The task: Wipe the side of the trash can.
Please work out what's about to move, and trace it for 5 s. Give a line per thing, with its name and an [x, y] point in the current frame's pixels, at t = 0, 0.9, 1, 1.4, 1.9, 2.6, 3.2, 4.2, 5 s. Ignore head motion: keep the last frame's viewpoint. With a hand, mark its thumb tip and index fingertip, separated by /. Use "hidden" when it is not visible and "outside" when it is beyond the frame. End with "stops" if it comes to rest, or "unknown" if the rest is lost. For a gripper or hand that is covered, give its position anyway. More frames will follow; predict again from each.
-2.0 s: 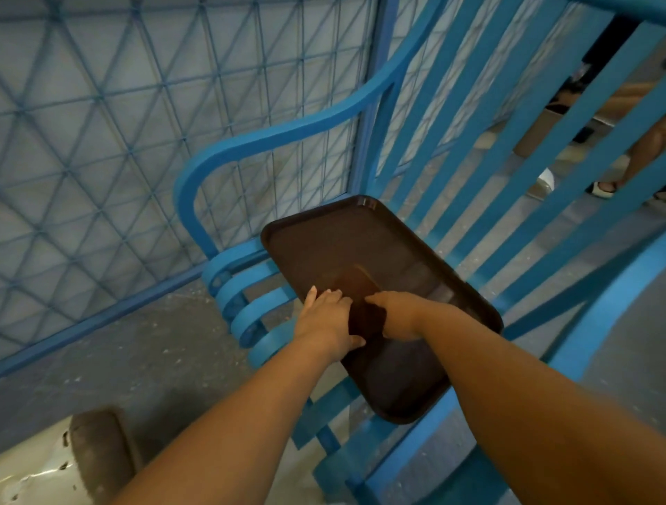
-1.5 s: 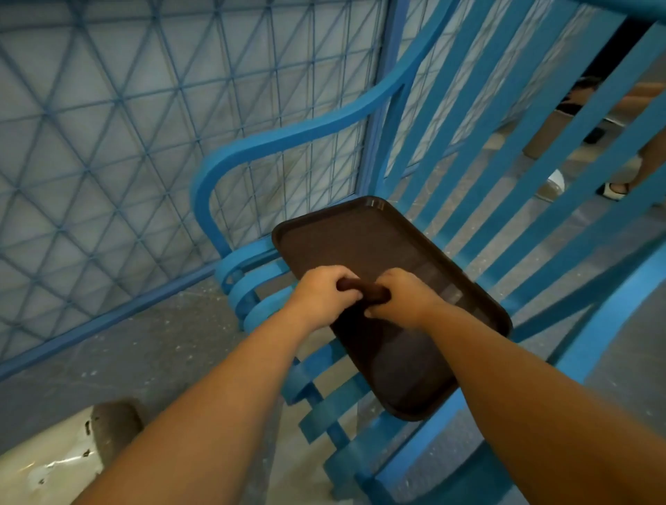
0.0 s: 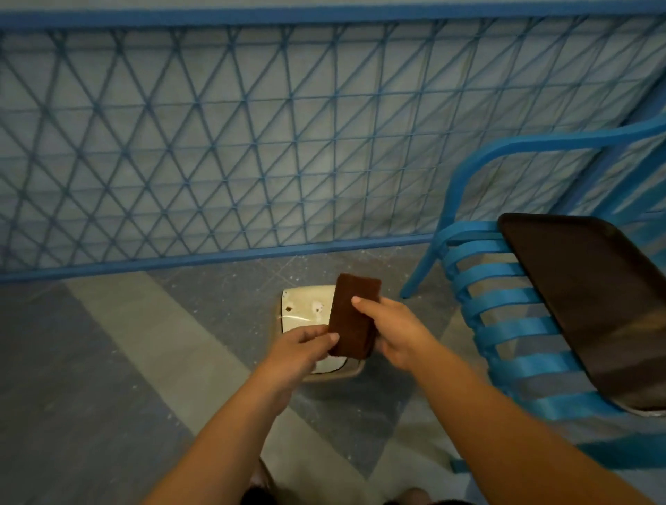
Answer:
brown rag: [354, 315] [367, 308] [360, 291] [348, 320] [350, 361] [348, 346] [343, 367] [352, 371] [358, 389]
left hand: [337, 334]/[337, 332] [322, 321]/[309, 275] [326, 319]/[316, 274] [327, 321]/[321, 280] [313, 323]/[322, 281] [339, 340]/[349, 293] [338, 337]/[346, 291] [340, 344]/[340, 288] [339, 344]/[340, 287]
right hand: [352, 301]/[349, 299] [365, 299]/[361, 297] [357, 292]/[355, 286] [352, 333]/[346, 310] [353, 348]/[347, 348] [349, 336]/[350, 327] [348, 357]/[344, 350] [346, 352]/[346, 352] [348, 366]/[349, 373]

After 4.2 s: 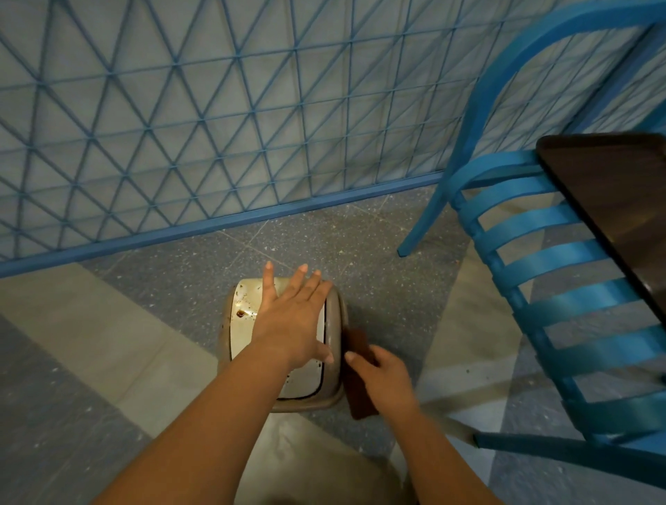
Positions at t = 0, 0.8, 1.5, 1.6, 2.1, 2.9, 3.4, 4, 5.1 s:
brown rag: [359, 375] [369, 395] [359, 339] [357, 320] [359, 342] [353, 370] [331, 352] [330, 371] [294, 353]
small beige swing-lid trash can: [283, 345] [283, 345] [283, 345] [283, 345] [283, 345] [292, 337] [281, 336] [270, 335] [260, 332]
left hand: [339, 347]/[329, 268] [338, 346]/[329, 266] [336, 347]/[329, 267] [336, 346]/[329, 267] [336, 347]/[329, 266] [318, 356]/[334, 275] [306, 359]/[331, 280] [307, 355]/[330, 277] [287, 370]/[269, 290]
right hand: [349, 351]/[348, 351] [352, 368]/[355, 375] [346, 320]/[346, 320] [345, 301]/[347, 297] [348, 327]/[352, 330] [356, 353]/[357, 343] [339, 334]/[335, 319] [332, 363]/[325, 349] [307, 367]/[297, 341]

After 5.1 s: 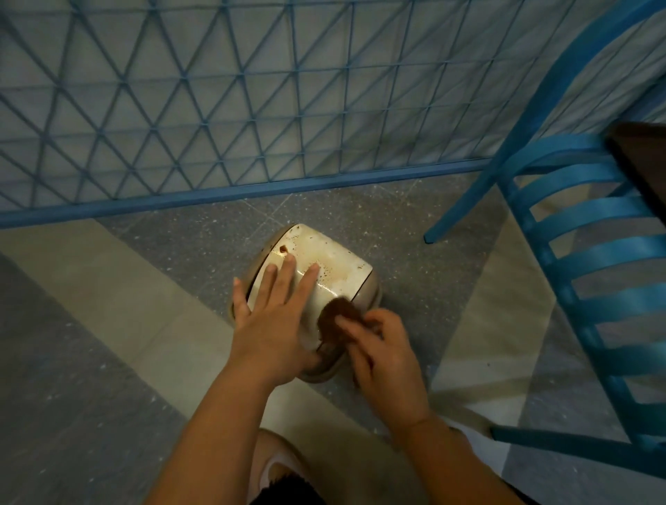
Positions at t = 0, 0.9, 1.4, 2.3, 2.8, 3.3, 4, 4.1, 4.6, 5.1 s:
brown rag: [337, 325] [332, 386] [355, 387] [341, 366] [356, 343] [362, 336] [366, 322] [351, 335] [385, 303] [312, 335]
small beige swing-lid trash can: [308, 299] [310, 301] [306, 300] [304, 304] [303, 301] [302, 301] [300, 292] stops
left hand: [326, 342]/[315, 257] [304, 338]/[308, 261] [311, 378]/[309, 380] [308, 376]/[306, 378] [305, 373]/[300, 375] [304, 371]/[301, 373] [287, 364]/[285, 363] [298, 365]/[294, 361] [291, 365]/[286, 362] [292, 370]/[287, 365]
right hand: [350, 340]/[341, 313] [341, 406]/[324, 372] [356, 379]/[357, 347] [346, 398]/[332, 371] [360, 380]/[349, 348] [369, 361]/[355, 334] [368, 353]/[358, 319] [349, 364]/[345, 327] [389, 320]/[381, 291] [311, 354]/[301, 336]

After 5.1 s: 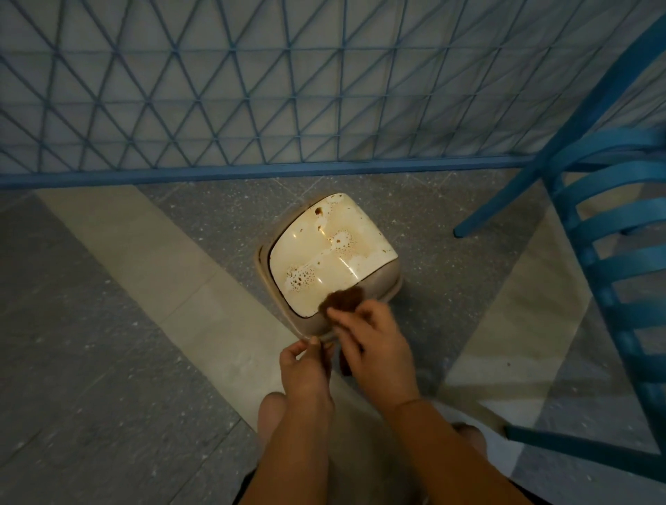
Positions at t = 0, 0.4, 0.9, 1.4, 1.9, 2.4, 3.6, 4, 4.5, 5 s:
brown rag: [342, 309] [340, 302] [400, 277] [390, 318] [330, 328] [336, 333] [379, 328] [409, 342] [372, 355] [377, 344]
small beige swing-lid trash can: [329, 267] [326, 267] [325, 266] [319, 266] [316, 267] [325, 267] [329, 266] [315, 269] stops
left hand: [317, 342]/[313, 338] [316, 341]/[315, 339] [316, 338]/[315, 337] [293, 333]/[290, 335] [311, 333]/[319, 332] [312, 333]/[316, 330] [312, 328]/[315, 325] [291, 324]/[298, 324] [328, 334]/[316, 330] [330, 335]/[321, 330]
right hand: [340, 327]/[332, 309] [342, 324]/[333, 302] [402, 271]/[408, 249] [389, 312]/[385, 294] [331, 350]/[322, 326] [318, 347]/[328, 342] [375, 348]/[366, 320] [412, 328]/[408, 307] [365, 349]/[359, 332] [371, 345]/[365, 328]

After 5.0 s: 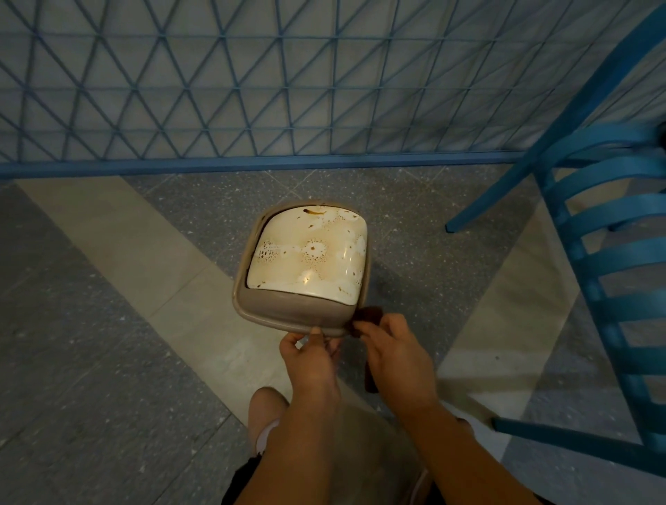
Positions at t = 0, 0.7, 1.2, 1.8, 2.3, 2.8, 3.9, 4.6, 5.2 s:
brown rag: [368, 338] [361, 342] [337, 348] [360, 315] [367, 303] [350, 333] [366, 301] [369, 303] [323, 329]
small beige swing-lid trash can: [304, 268] [302, 267] [297, 267] [298, 266] [303, 264] [300, 260] [303, 260] [293, 261] [277, 269]
left hand: [321, 329]/[312, 324] [312, 328]/[303, 323] [319, 335]/[308, 329] [317, 334]/[300, 325] [313, 330]/[297, 319] [289, 326]/[285, 318] [291, 326]/[286, 321] [316, 324]/[312, 314] [297, 322]/[291, 315]
right hand: [362, 339]/[356, 322] [361, 342]/[352, 328] [335, 351]/[327, 330] [358, 325]/[351, 308] [366, 310]/[359, 296] [345, 326]/[340, 306] [365, 300]/[358, 283] [367, 294]/[363, 279] [323, 326]/[314, 306]

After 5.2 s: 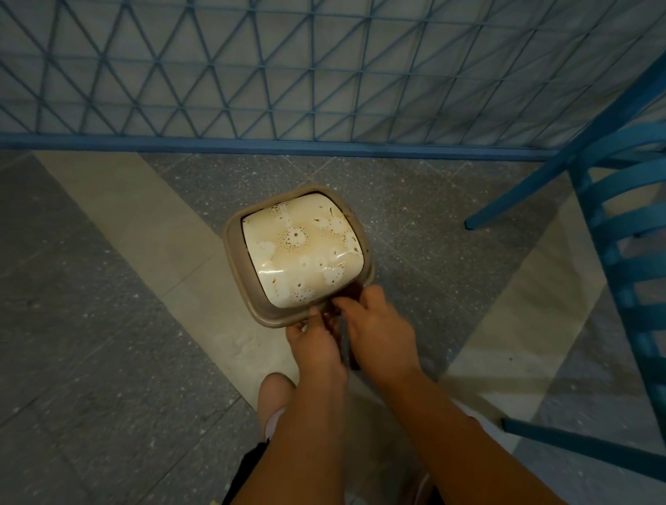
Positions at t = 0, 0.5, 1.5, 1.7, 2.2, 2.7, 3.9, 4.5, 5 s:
brown rag: [344, 318] [340, 315] [368, 327] [366, 314] [380, 325] [368, 310] [407, 278] [336, 314] [343, 310]
small beige swing-lid trash can: [300, 254] [307, 253] [301, 254] [307, 253] [315, 251] [318, 247] stops
left hand: [318, 309]/[311, 302] [318, 307]/[314, 302] [323, 317]/[312, 310] [319, 315]/[308, 308] [322, 310]/[313, 305] [318, 306]/[309, 301] [333, 316]/[331, 310] [318, 310]/[313, 304] [319, 312]/[313, 307]
right hand: [345, 314]/[336, 294] [339, 315]/[331, 303] [362, 322]/[354, 305] [364, 333]/[355, 316] [379, 324]/[377, 308] [364, 330]/[357, 309] [406, 265]/[400, 251] [331, 321]/[327, 304] [345, 325]/[333, 306]

